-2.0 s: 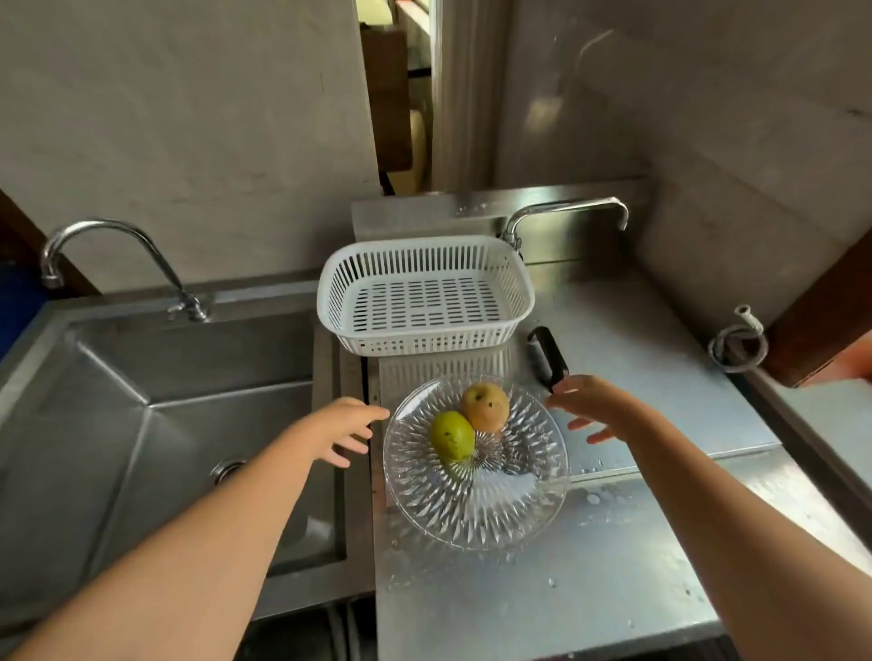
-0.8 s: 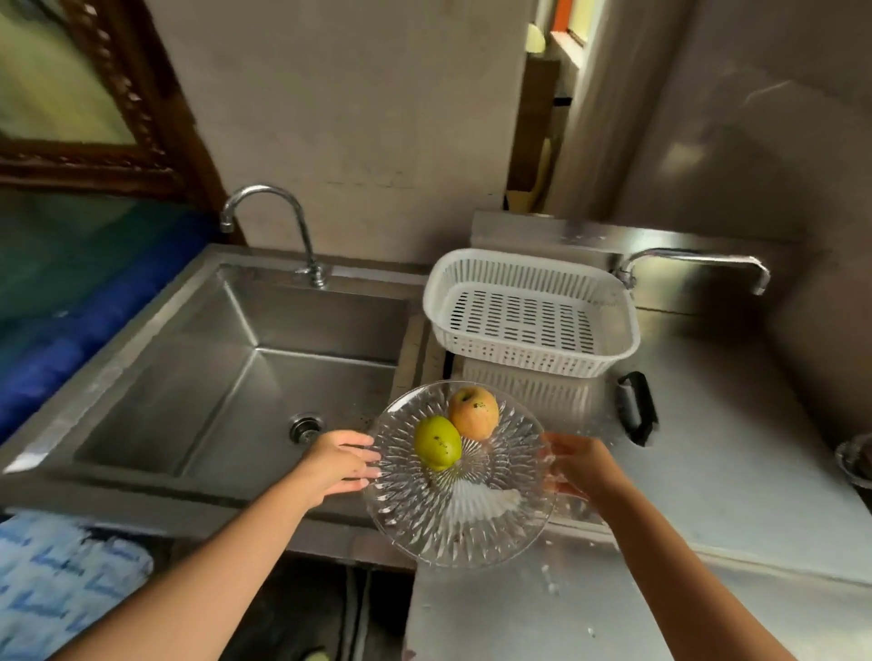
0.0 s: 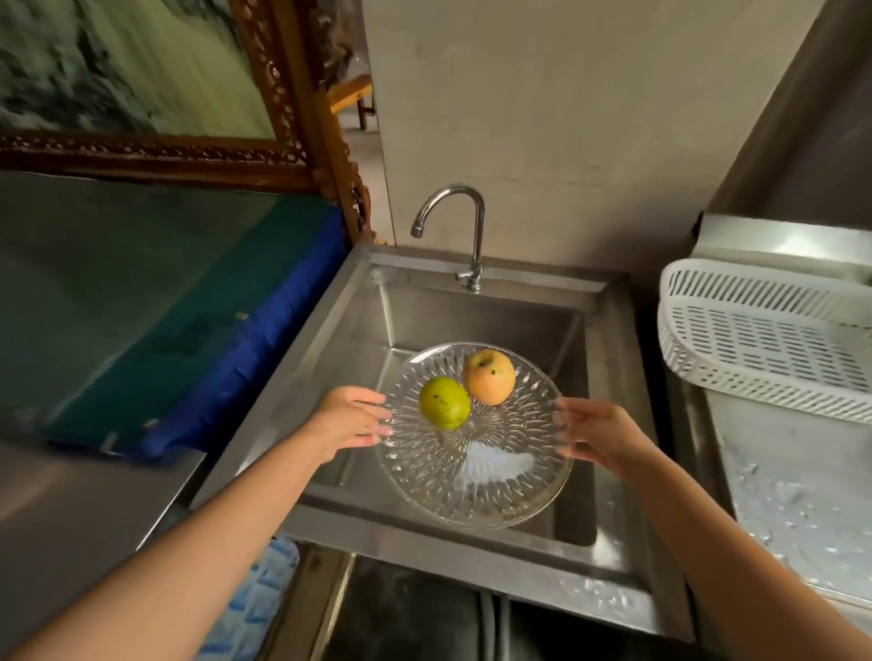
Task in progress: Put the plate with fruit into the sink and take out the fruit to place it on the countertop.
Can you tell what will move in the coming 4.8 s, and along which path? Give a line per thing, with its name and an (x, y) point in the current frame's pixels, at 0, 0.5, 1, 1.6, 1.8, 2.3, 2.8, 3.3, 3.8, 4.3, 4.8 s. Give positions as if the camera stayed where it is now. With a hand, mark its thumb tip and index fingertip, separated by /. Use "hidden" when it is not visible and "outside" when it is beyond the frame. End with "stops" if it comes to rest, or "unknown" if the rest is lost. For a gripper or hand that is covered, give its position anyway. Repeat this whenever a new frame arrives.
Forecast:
clear patterned glass plate: (474, 435) (458, 408) (451, 426) (449, 440) stops
green apple: (444, 403) (444, 397) (441, 418) (439, 435) (438, 432) (438, 431) (414, 377) (257, 283) (168, 326) stops
yellow-red apple: (489, 376) (469, 375) (463, 405) (461, 422) (459, 418) (459, 418) (444, 374) (315, 267) (216, 303) (211, 310) (211, 310)
left hand: (372, 428)/(382, 403) (389, 407)/(393, 397) (404, 430)/(404, 420) (399, 443)/(398, 435) (410, 431)/(403, 407) (439, 442)/(440, 417) (421, 386)/(411, 369) (261, 297)/(243, 272) (184, 330)/(160, 317) (176, 337)/(136, 316) (356, 363)/(357, 353)
right hand: (565, 446)/(552, 410) (519, 420)/(503, 394) (492, 438)/(490, 419) (491, 452)/(494, 440) (483, 431)/(493, 409) (458, 431)/(461, 404) (441, 388)/(448, 363) (305, 285)/(308, 256) (205, 312)/(221, 289) (218, 318)/(239, 283) (406, 375)/(408, 357)

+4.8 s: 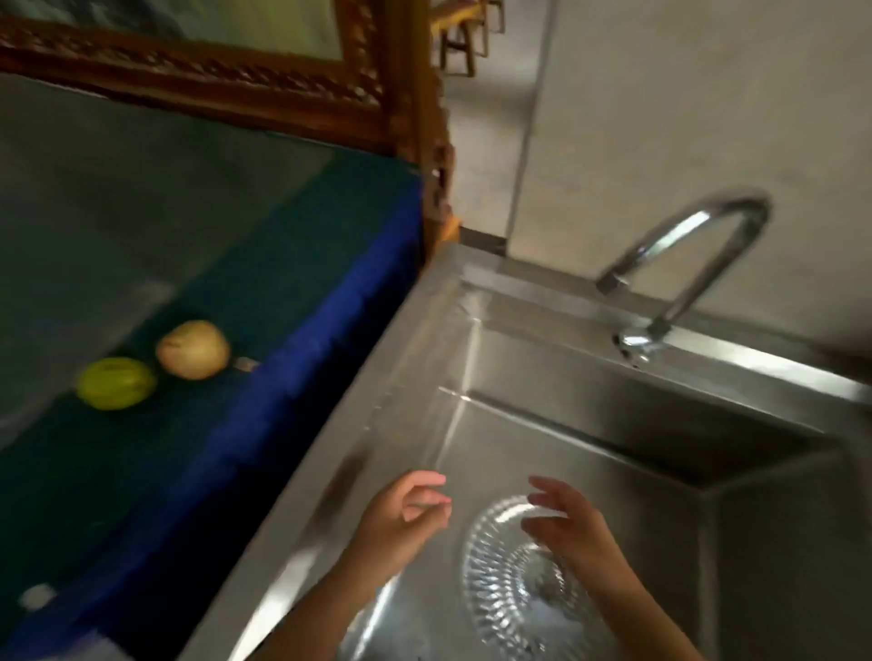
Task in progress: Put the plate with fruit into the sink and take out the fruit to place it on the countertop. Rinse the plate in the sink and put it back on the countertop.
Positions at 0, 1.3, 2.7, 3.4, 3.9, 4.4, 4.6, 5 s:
clear patterned glass plate: (534, 586) (543, 477) (581, 380) (537, 449) (543, 447) (669, 448) (811, 436) hidden
left hand: (443, 514)/(446, 491) (480, 504)/(468, 484) (485, 417)/(488, 396) (474, 488)/(462, 458) (474, 472)/(465, 436) (517, 475)/(529, 430) (566, 457)/(586, 403) (661, 390)/(805, 327)
right hand: (526, 538)/(528, 490) (673, 391)/(646, 392) (689, 356)/(675, 352) (634, 349)/(629, 357) (628, 464)/(626, 439) (806, 525)/(798, 484) outside unknown

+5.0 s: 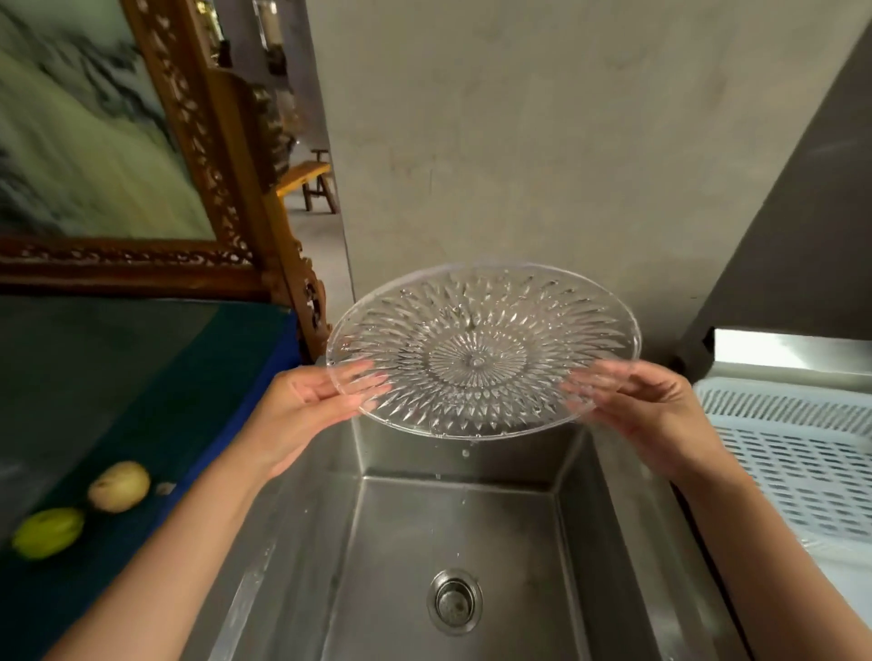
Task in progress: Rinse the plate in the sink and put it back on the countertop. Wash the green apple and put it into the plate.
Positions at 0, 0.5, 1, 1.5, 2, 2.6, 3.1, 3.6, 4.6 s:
clear patterned glass plate: (481, 353) (518, 400) (836, 627) outside outside outside outside hidden hidden
left hand: (361, 404)/(377, 372) (411, 418)/(433, 371) (666, 551)/(679, 511) outside/(808, 632) outside/(808, 628) outside/(823, 544) (578, 523)/(561, 472) (180, 616)/(166, 554) outside
right hand: (597, 400)/(587, 369) (638, 476)/(634, 437) outside outside outside outside (693, 556)/(687, 512) (334, 532)/(332, 489) (33, 548)/(86, 525)

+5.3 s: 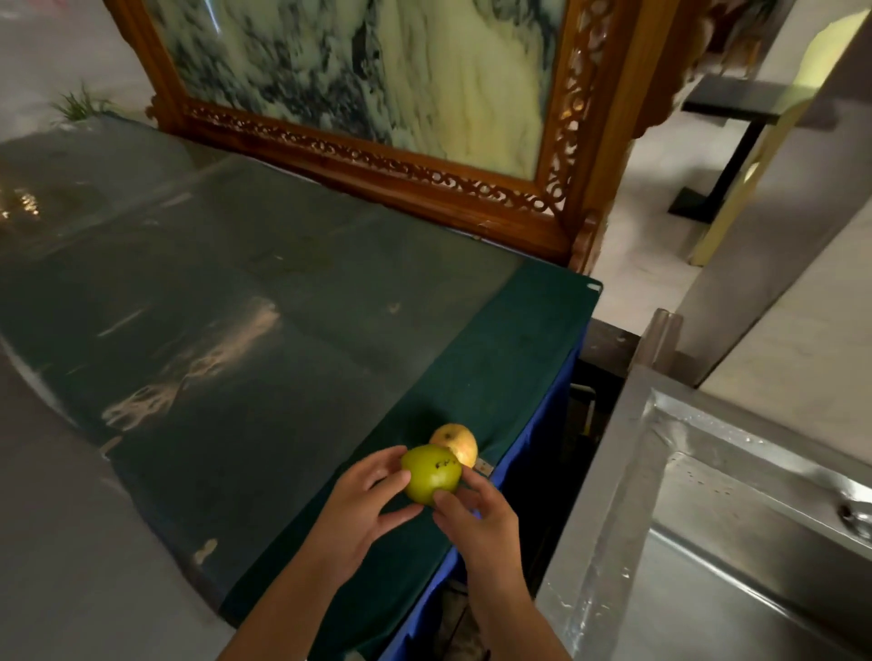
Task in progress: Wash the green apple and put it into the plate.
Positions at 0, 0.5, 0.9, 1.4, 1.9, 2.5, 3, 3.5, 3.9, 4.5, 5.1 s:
green apple: (431, 473) (758, 560) (823, 579) (806, 543) (841, 545) (852, 546) (832, 548) (842, 553) outside hidden hidden
chrome faucet handle: (856, 515) (856, 515) (856, 515) (871, 514) outside outside outside (862, 514) stops
left hand: (413, 471)/(421, 451) (741, 553)/(746, 536) (802, 571)/(807, 565) (789, 537)/(791, 524) (822, 538)/(828, 519) (823, 524)/(803, 512) (810, 542)/(802, 516) (819, 549)/(807, 521) outside unknown
right hand: (441, 495)/(456, 467) (771, 597)/(776, 560) outside outside (840, 561)/(844, 529) (844, 574)/(856, 521) outside outside outside unknown

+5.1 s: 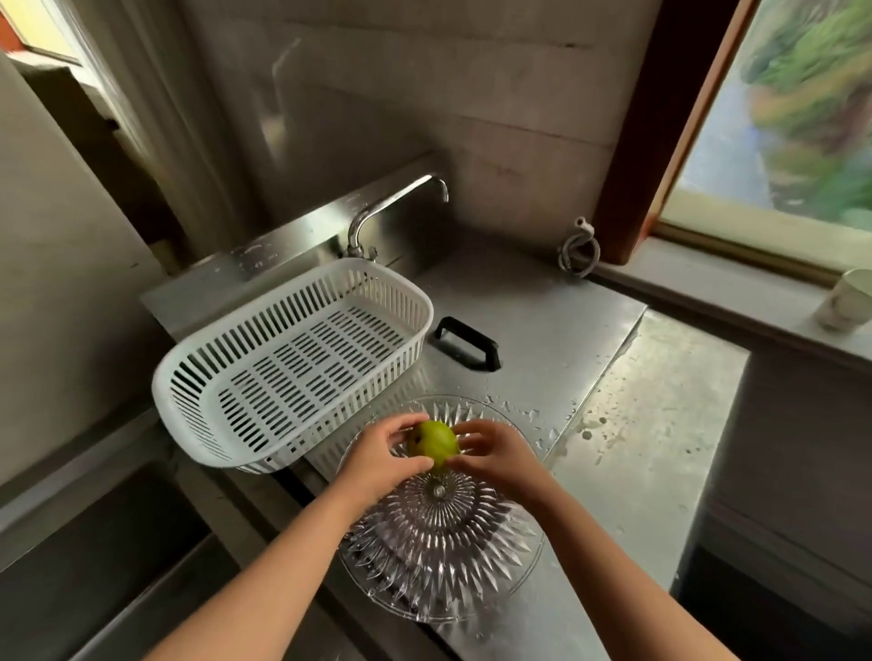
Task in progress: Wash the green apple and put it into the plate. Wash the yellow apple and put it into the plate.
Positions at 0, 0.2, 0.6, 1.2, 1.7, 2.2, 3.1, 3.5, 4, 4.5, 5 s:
green apple: (433, 443) (435, 443) (449, 451) (463, 446) stops
left hand: (434, 466)/(434, 414) (437, 464)/(436, 411) (452, 463)/(447, 411) (255, 497)/(248, 463) outside unknown
right hand: (445, 465)/(449, 433) (446, 464)/(450, 436) (464, 472)/(466, 438) (327, 498)/(330, 456) outside unknown

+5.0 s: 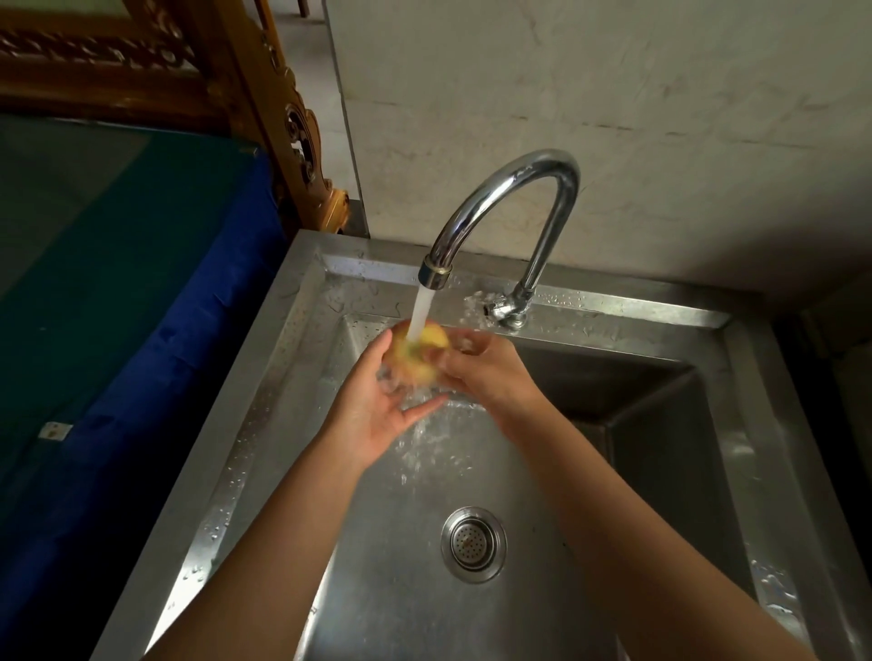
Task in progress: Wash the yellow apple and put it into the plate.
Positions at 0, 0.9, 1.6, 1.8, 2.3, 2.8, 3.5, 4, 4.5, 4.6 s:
yellow-red apple: (420, 353) (427, 359) (419, 354) (417, 354) (451, 402) outside hidden outside outside outside
left hand: (396, 335)/(421, 337) (419, 356)/(422, 331) (420, 353)/(415, 334) (415, 354)/(409, 341) (458, 424)/(444, 360) outside unknown
right hand: (423, 356)/(428, 341) (433, 390)/(431, 324) (498, 314)/(505, 315) (500, 333)/(507, 345) (481, 377)/(461, 405) outside unknown

